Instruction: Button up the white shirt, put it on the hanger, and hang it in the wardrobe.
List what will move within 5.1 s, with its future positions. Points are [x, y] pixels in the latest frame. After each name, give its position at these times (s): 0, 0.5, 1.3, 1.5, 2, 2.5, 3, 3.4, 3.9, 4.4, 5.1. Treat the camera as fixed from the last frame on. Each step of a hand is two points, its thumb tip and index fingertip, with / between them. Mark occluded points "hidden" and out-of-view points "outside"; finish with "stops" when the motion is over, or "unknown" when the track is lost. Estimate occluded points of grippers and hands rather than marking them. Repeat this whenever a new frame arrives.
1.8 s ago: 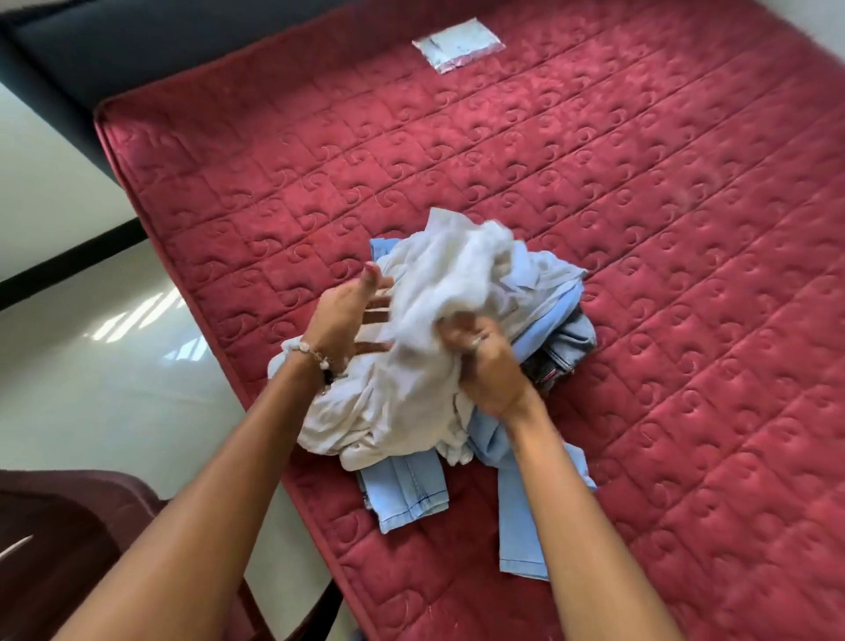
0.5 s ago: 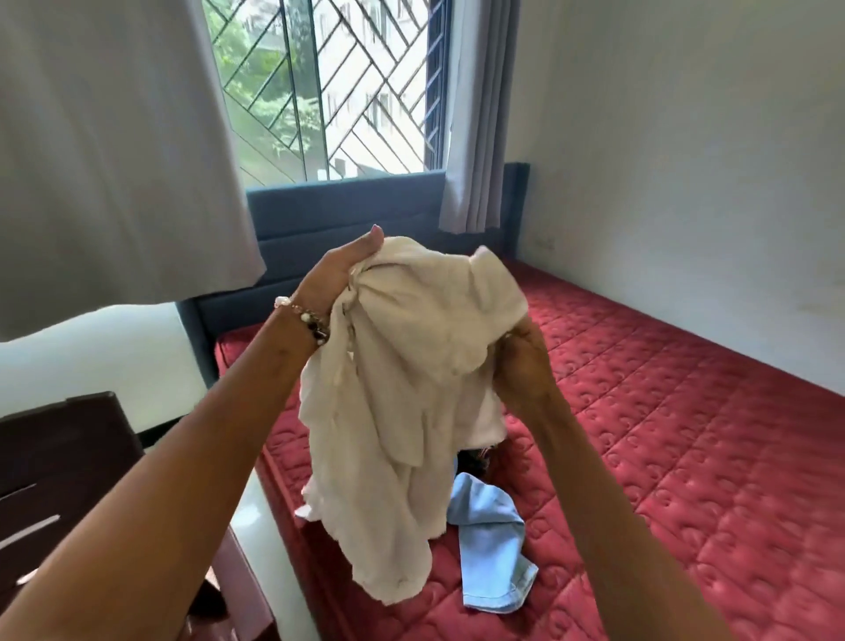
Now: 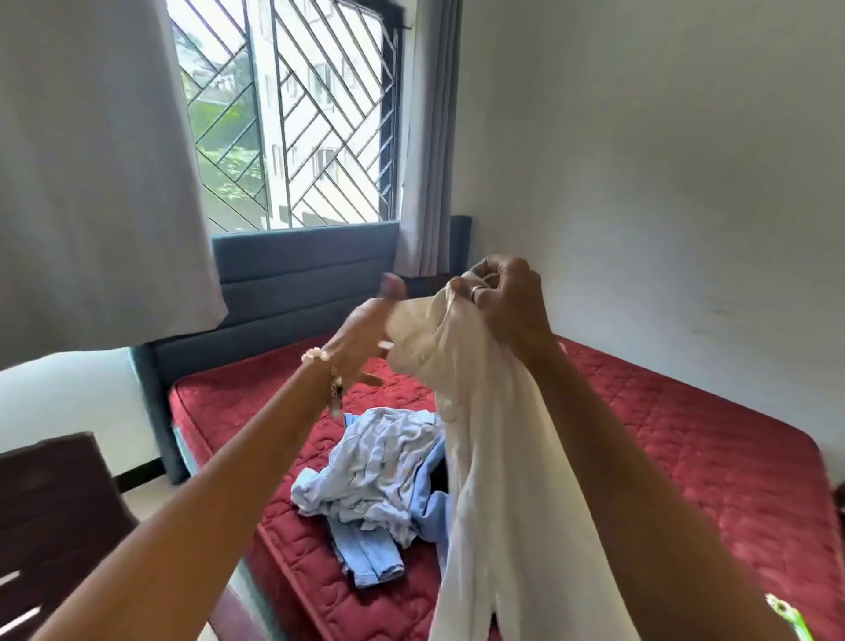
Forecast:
white shirt: [508, 476] [496, 580] [553, 572] [543, 559] [534, 561] [532, 552] [579, 575] [740, 532] [622, 531] [574, 572] [566, 579]
left hand: [406, 280]/[412, 318] [402, 365]/[416, 353] [498, 366]/[494, 356] [523, 336]/[518, 331] [518, 277]/[516, 275] [431, 288]/[425, 286] [489, 345]/[479, 348] [655, 314]/[642, 319] [544, 370]/[541, 364] [522, 573]/[512, 566] outside
right hand: [456, 275]/[466, 281] [569, 399]/[553, 398] [622, 426]/[620, 405] [625, 420]/[618, 416] [546, 536]/[530, 470] [621, 442]/[619, 418] [735, 411]/[723, 429] outside [708, 395]/[708, 403] [627, 594]/[621, 582] outside

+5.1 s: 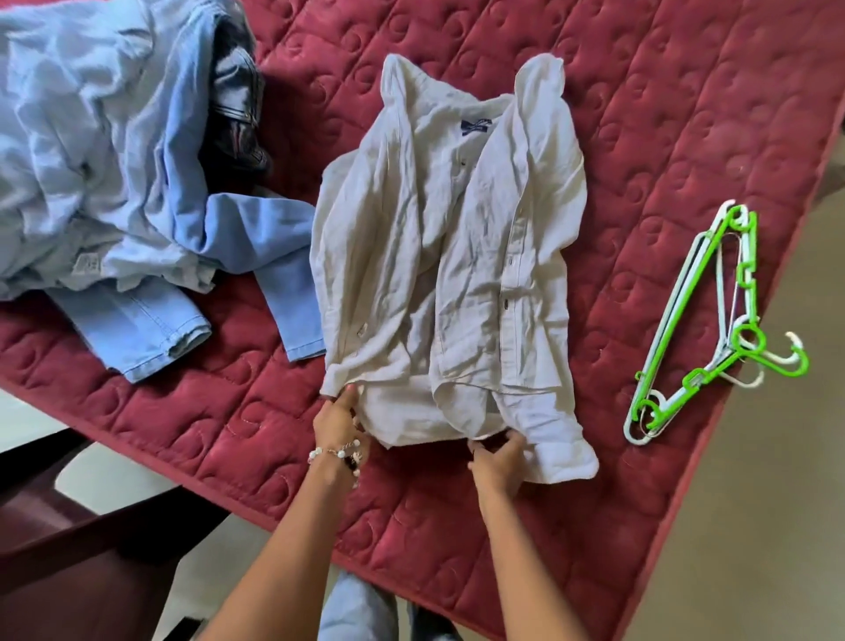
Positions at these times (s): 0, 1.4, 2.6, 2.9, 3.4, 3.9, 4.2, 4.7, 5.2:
white shirt: [452, 271] [468, 322] [460, 351] [459, 371] [462, 390] [458, 389] [463, 414] [456, 406] [460, 404]
left hand: [361, 387]/[359, 384] [382, 382]/[375, 393] [261, 415]/[257, 414] [344, 512]/[358, 509] [328, 526]/[327, 514] [411, 523]/[413, 515] [427, 565]/[435, 570] [433, 600]/[434, 586] [421, 512]/[427, 509]
right hand: [464, 446]/[493, 439] [555, 445]/[537, 431] [586, 462]/[594, 437] [527, 543]/[509, 538] [548, 529]/[548, 525] [538, 486]/[544, 476] [566, 496]/[579, 490] outside/[539, 627] [531, 498]/[535, 479]

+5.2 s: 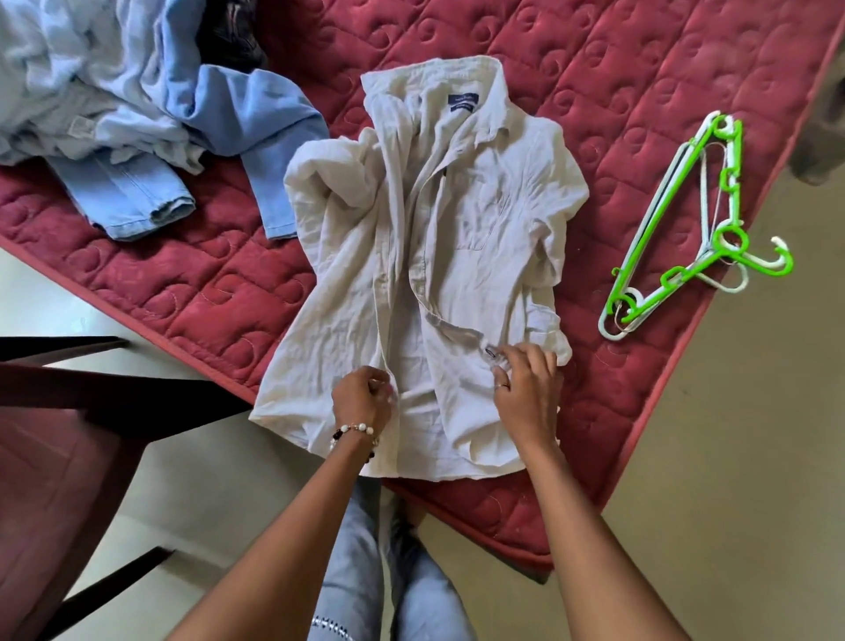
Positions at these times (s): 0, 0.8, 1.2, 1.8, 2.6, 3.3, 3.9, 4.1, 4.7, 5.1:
left hand: [386, 388]/[391, 382] [404, 385]/[401, 398] [400, 382]/[397, 393] [395, 374]/[389, 401] [356, 475]/[363, 424] [365, 373]/[366, 379] [395, 368]/[409, 357] [422, 359]/[422, 356] [416, 351]/[407, 366] [405, 341]/[397, 365]
right hand: [497, 374]/[501, 354] [412, 394]/[408, 390] [413, 395]/[406, 382] [404, 391]/[406, 390] [437, 471]/[456, 442] [419, 369]/[419, 374] [436, 361]/[433, 362] [445, 361]/[442, 361] [428, 357]/[428, 347] [418, 353]/[414, 340]

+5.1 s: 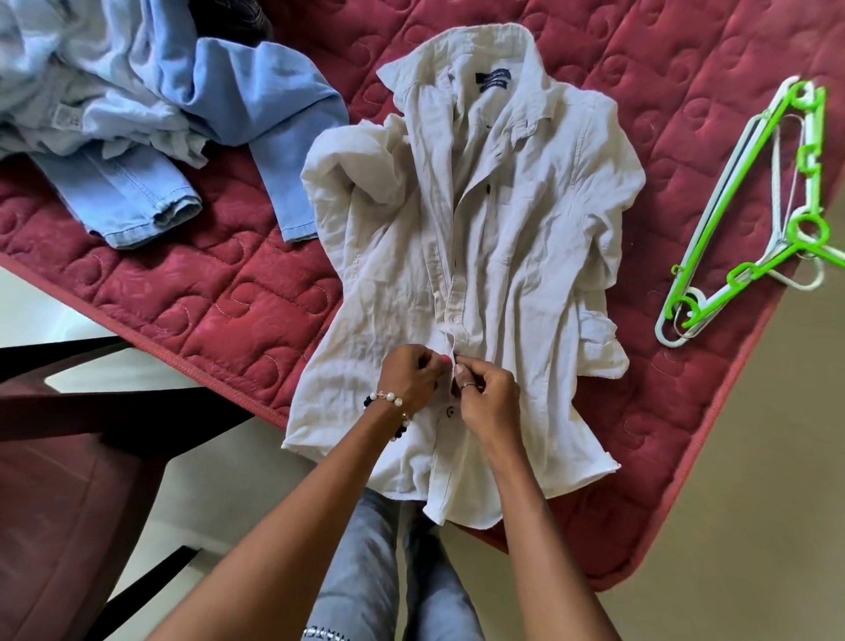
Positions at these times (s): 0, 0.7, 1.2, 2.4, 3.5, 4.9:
white shirt: [465, 278] [464, 280] [465, 281] [470, 290] [469, 325] [474, 302]
left hand: [444, 356]/[435, 381] [442, 347]/[438, 376] [425, 357]/[429, 363] [361, 461]/[366, 450] [291, 551]/[276, 503] [431, 344]/[445, 332]
right hand: [460, 369]/[454, 354] [444, 367]/[446, 358] [442, 360]/[439, 354] [551, 492]/[549, 456] [620, 548]/[599, 520] [453, 351]/[458, 364]

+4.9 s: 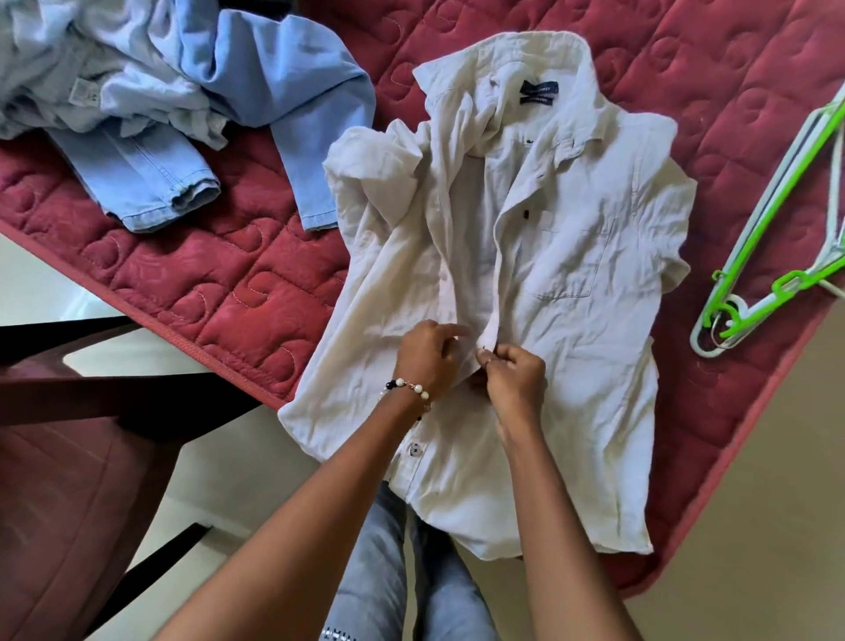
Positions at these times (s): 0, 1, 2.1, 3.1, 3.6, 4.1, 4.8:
white shirt: [499, 301] [498, 296] [496, 294] [502, 287] stops
left hand: [453, 344]/[467, 331] [450, 333]/[437, 312] [436, 330]/[436, 310] [461, 268]/[470, 262] [466, 263]/[451, 271] [466, 255]/[448, 272] [457, 265]/[456, 277]
right hand: [475, 352]/[479, 365] [459, 343]/[457, 337] [452, 337]/[453, 337] [497, 277]/[496, 294] [480, 281]/[475, 273] [475, 283]/[475, 277] [470, 281]/[474, 273]

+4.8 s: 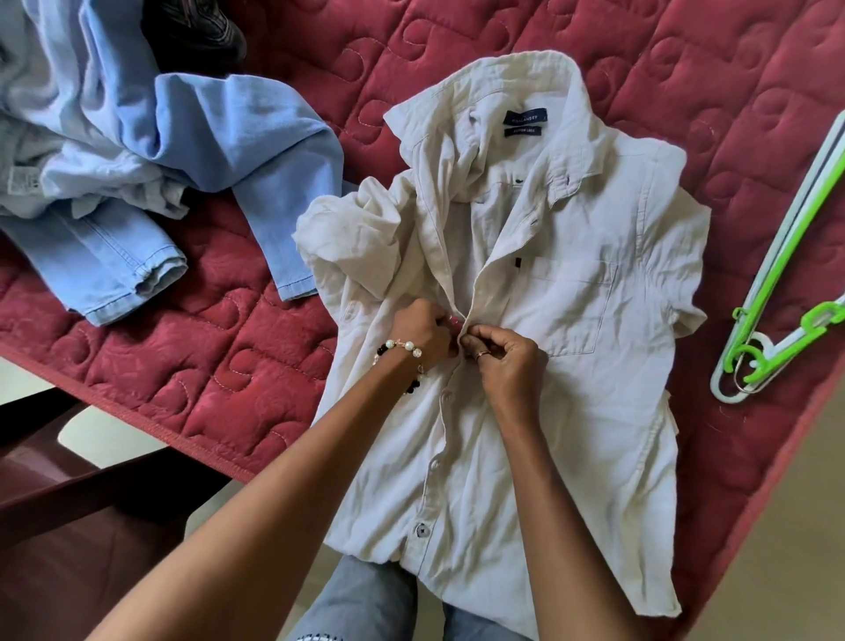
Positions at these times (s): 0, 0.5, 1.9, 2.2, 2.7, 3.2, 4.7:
white shirt: [499, 344] [501, 344] [485, 320] [489, 308] [503, 301] [506, 300] [502, 318]
left hand: [450, 326]/[450, 337] [442, 325]/[438, 330] [437, 121]/[395, 98] [444, 116]/[419, 108] [527, 59]/[504, 52] [441, 271]/[464, 249] [482, 245]/[476, 264]
right hand: [465, 342]/[469, 331] [462, 342]/[457, 336] [569, 130]/[632, 119] [599, 128]/[608, 117] [605, 48]/[598, 77] [494, 284]/[492, 270] [485, 269]/[480, 259]

